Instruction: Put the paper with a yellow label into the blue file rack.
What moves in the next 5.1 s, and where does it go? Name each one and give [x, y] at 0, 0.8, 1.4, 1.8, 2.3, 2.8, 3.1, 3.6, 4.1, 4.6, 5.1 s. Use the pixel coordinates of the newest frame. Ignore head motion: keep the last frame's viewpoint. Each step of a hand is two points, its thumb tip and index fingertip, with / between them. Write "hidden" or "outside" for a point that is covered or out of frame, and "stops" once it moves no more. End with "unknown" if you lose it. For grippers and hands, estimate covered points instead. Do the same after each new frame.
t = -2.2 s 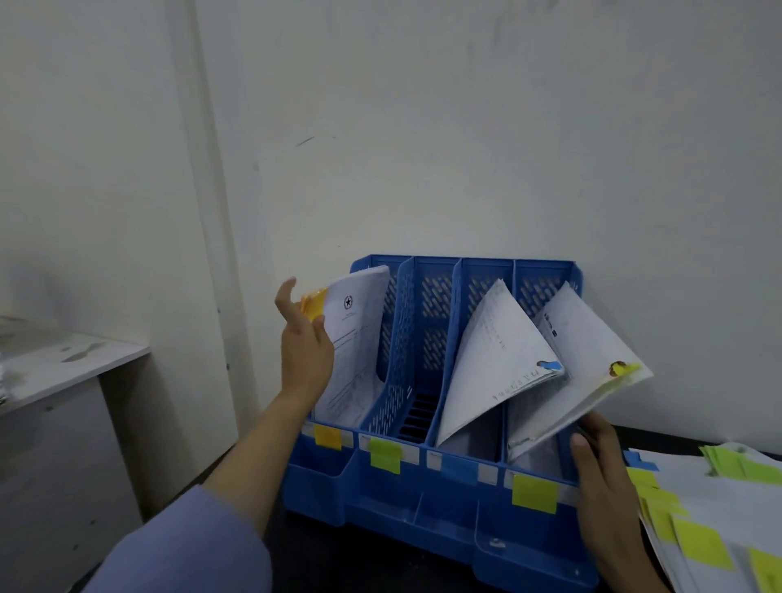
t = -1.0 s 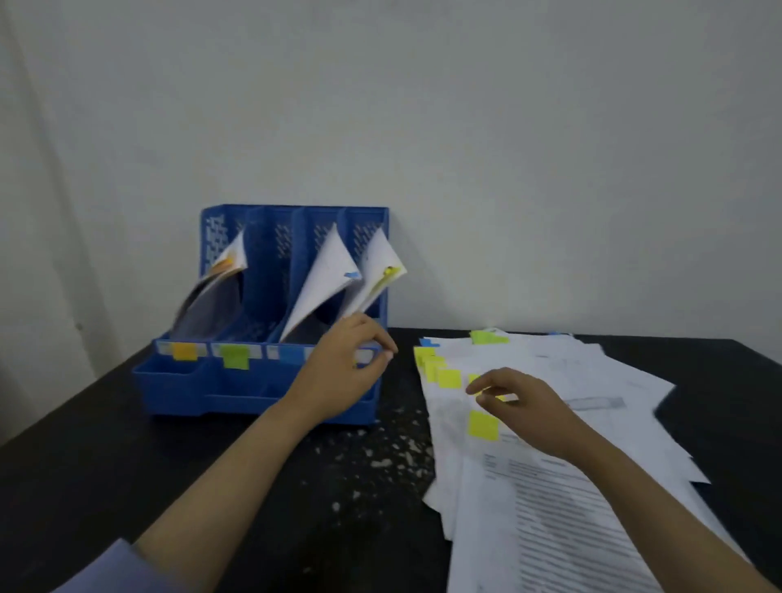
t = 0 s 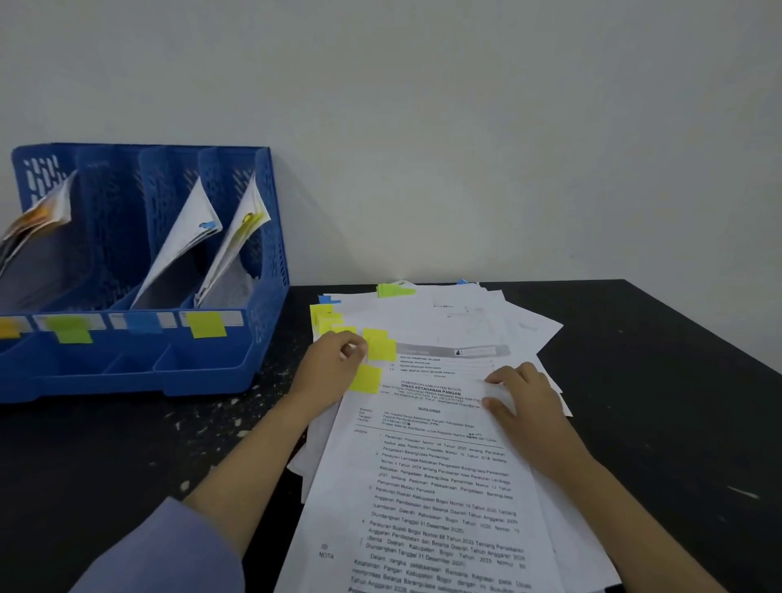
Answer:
printed letter with yellow label: [434, 483] [464, 464] [455, 435] [408, 389] [325, 345] [310, 297] [257, 252] [166, 215] [155, 189] [212, 220] [216, 237]
left hand: [363, 344]/[369, 345] [379, 334]/[387, 336] [366, 309]/[371, 311] [340, 314]/[353, 300] [251, 278]/[247, 252] [272, 252]/[274, 234] [223, 217]/[225, 206] [91, 166]/[106, 151] [98, 126]/[100, 96] [183, 202]/[173, 155] [195, 266]/[150, 195]
right hand: [483, 397]/[485, 382] [529, 362]/[522, 365] [513, 315]/[511, 317] [485, 242]/[484, 238] [400, 285]/[388, 272] [420, 308]/[410, 295] [424, 329]/[410, 320] [394, 347]/[380, 345] [357, 368]/[355, 348] stops

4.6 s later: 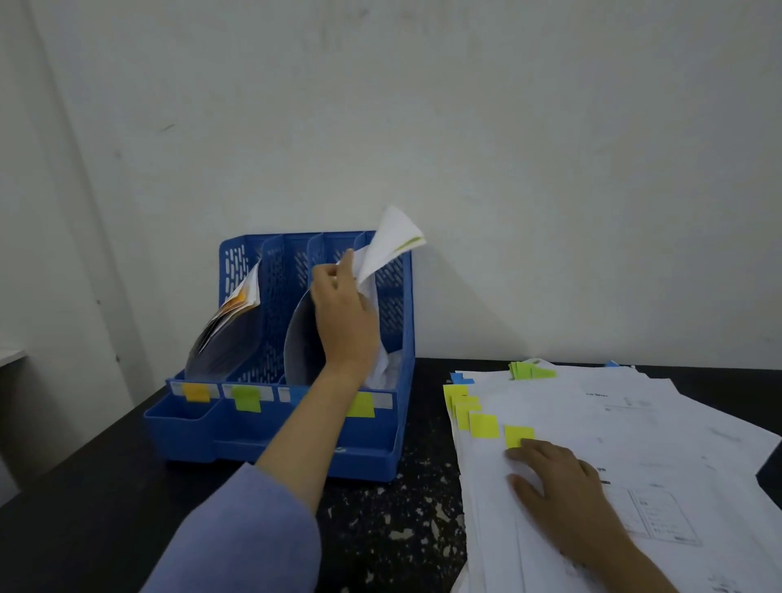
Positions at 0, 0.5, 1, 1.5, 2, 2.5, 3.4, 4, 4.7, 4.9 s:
printed letter with yellow label: [375, 306] [372, 319] [367, 325] [386, 331] stops
worksheets with yellow labels: [580, 550] [580, 550] [580, 550] [580, 550] [580, 550] [597, 561] stops
left hand: [350, 288]/[346, 248] [349, 344]/[323, 282] [339, 286]/[335, 294] [402, 304]/[380, 278] [533, 451]/[513, 412] [554, 429]/[557, 425] [582, 438]/[569, 431] [576, 421]/[581, 441] [564, 416]/[567, 451] [563, 426]/[573, 425]
right hand: [507, 467]/[500, 441] [508, 467]/[499, 441] [508, 466]/[500, 442] [512, 467]/[505, 446] [588, 454]/[606, 420] [593, 453]/[588, 441] [590, 450]/[585, 421] [603, 451]/[605, 440] [597, 443]/[595, 416] [597, 448]/[597, 421]

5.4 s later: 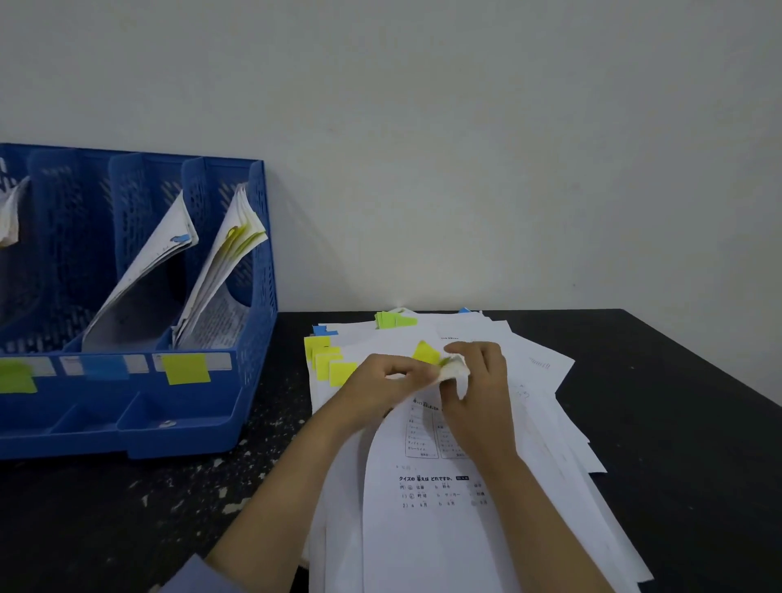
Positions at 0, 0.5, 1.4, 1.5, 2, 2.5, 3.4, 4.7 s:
worksheets with yellow labels: [435, 483] [426, 389] [437, 342] [441, 332] [281, 272] [210, 203] [190, 271] [207, 271]
left hand: [442, 365]/[443, 382] [370, 267]/[365, 261] [303, 208]/[339, 247] [256, 204]/[285, 240] [212, 245]/[225, 197] [123, 215]/[125, 203] [110, 208]/[124, 206] [131, 185]/[144, 165]
right hand: [450, 376]/[445, 349] [495, 312]/[501, 297] [504, 276]/[502, 282] [498, 265]/[493, 262] [286, 193]/[268, 174] [194, 135]/[178, 124] [127, 172]/[159, 140] [135, 230]/[155, 137]

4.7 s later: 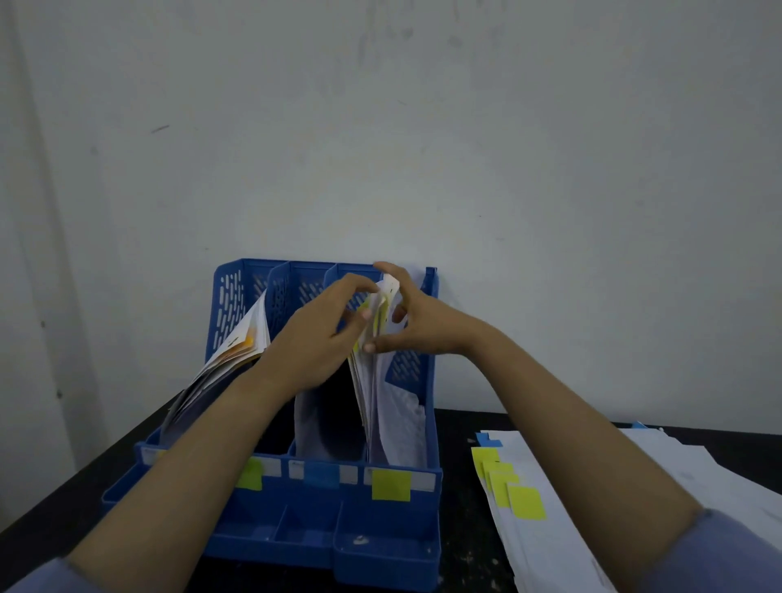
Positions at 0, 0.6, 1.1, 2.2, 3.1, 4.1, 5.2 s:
stamped papers with yellow labels: [580, 562] [580, 562] [580, 562] [580, 562] outside outside outside
left hand: [371, 309]/[381, 291] [360, 327]/[372, 311] [402, 346]/[406, 307] [523, 508]/[520, 479] [510, 472]/[522, 472] [521, 481]/[516, 459] [582, 488]/[585, 471]
right hand: [361, 345]/[374, 261] [402, 326]/[372, 277] [447, 324]/[438, 289] [597, 531]/[600, 507] [572, 526]/[589, 515] [576, 519]/[588, 509] [602, 447]/[595, 409]

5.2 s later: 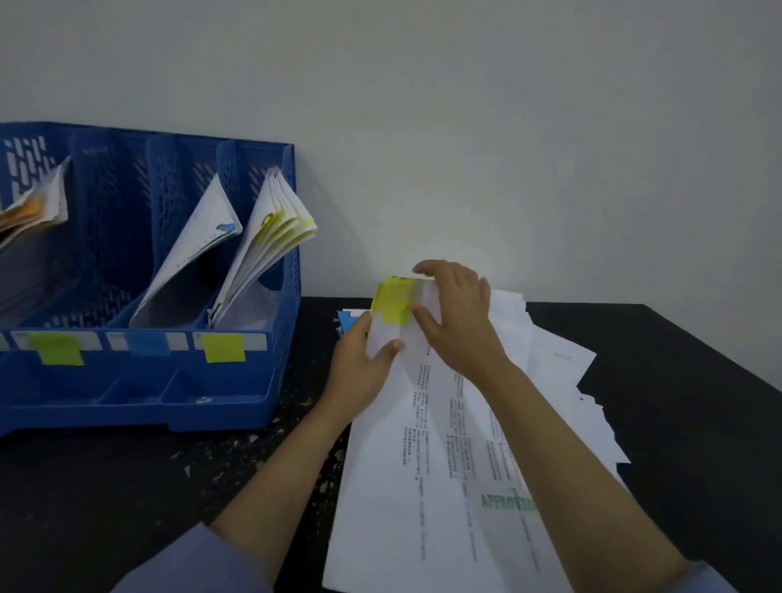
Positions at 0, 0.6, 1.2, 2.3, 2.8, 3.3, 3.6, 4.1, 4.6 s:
stamped papers with yellow labels: [442, 434] [388, 278] [341, 328] [368, 244] [186, 224] [174, 219] [151, 214] [161, 233] [162, 242]
left hand: [400, 339]/[400, 322] [279, 163]/[269, 132] [260, 307]/[241, 281] [248, 193]/[251, 190] unknown
right hand: [417, 303]/[415, 272] [487, 206]/[486, 220] [412, 330]/[409, 318] [405, 238]/[409, 213] [253, 204]/[249, 197] [233, 196]/[241, 207] [200, 214]/[223, 188] [199, 245]/[202, 215] [178, 303]/[214, 251]

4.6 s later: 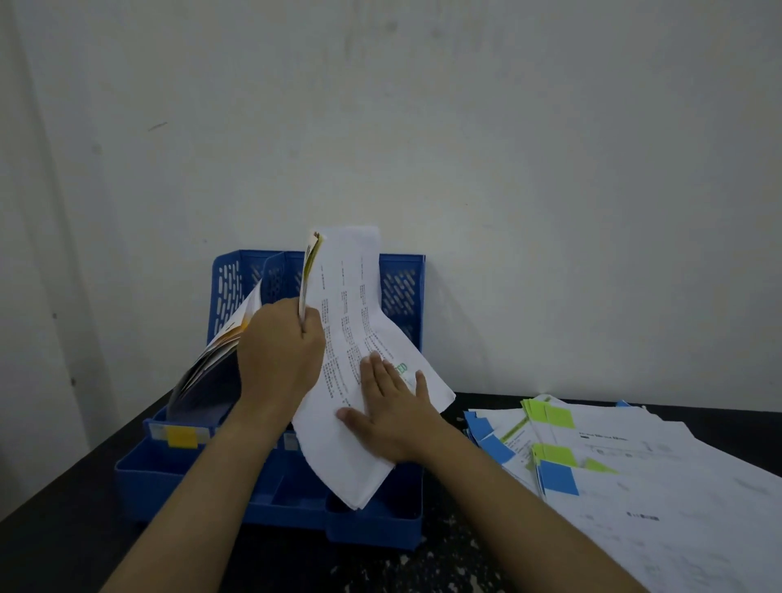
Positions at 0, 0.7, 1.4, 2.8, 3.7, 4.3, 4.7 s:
stamped papers with yellow labels: [352, 361] [347, 342] [343, 297] [365, 332] [366, 336] [370, 354] [389, 356]
left hand: [306, 304]/[307, 340] [287, 293]/[292, 323] [290, 243]/[304, 285] [319, 291]/[322, 287] [348, 293]/[346, 265] [348, 313]/[349, 294] [404, 335]/[399, 306]
right hand: [339, 407]/[364, 355] [388, 437]/[372, 386] [362, 408]/[353, 338] [365, 395]/[359, 342] [360, 400]/[364, 351] [376, 336]/[365, 279] [459, 386]/[443, 347]

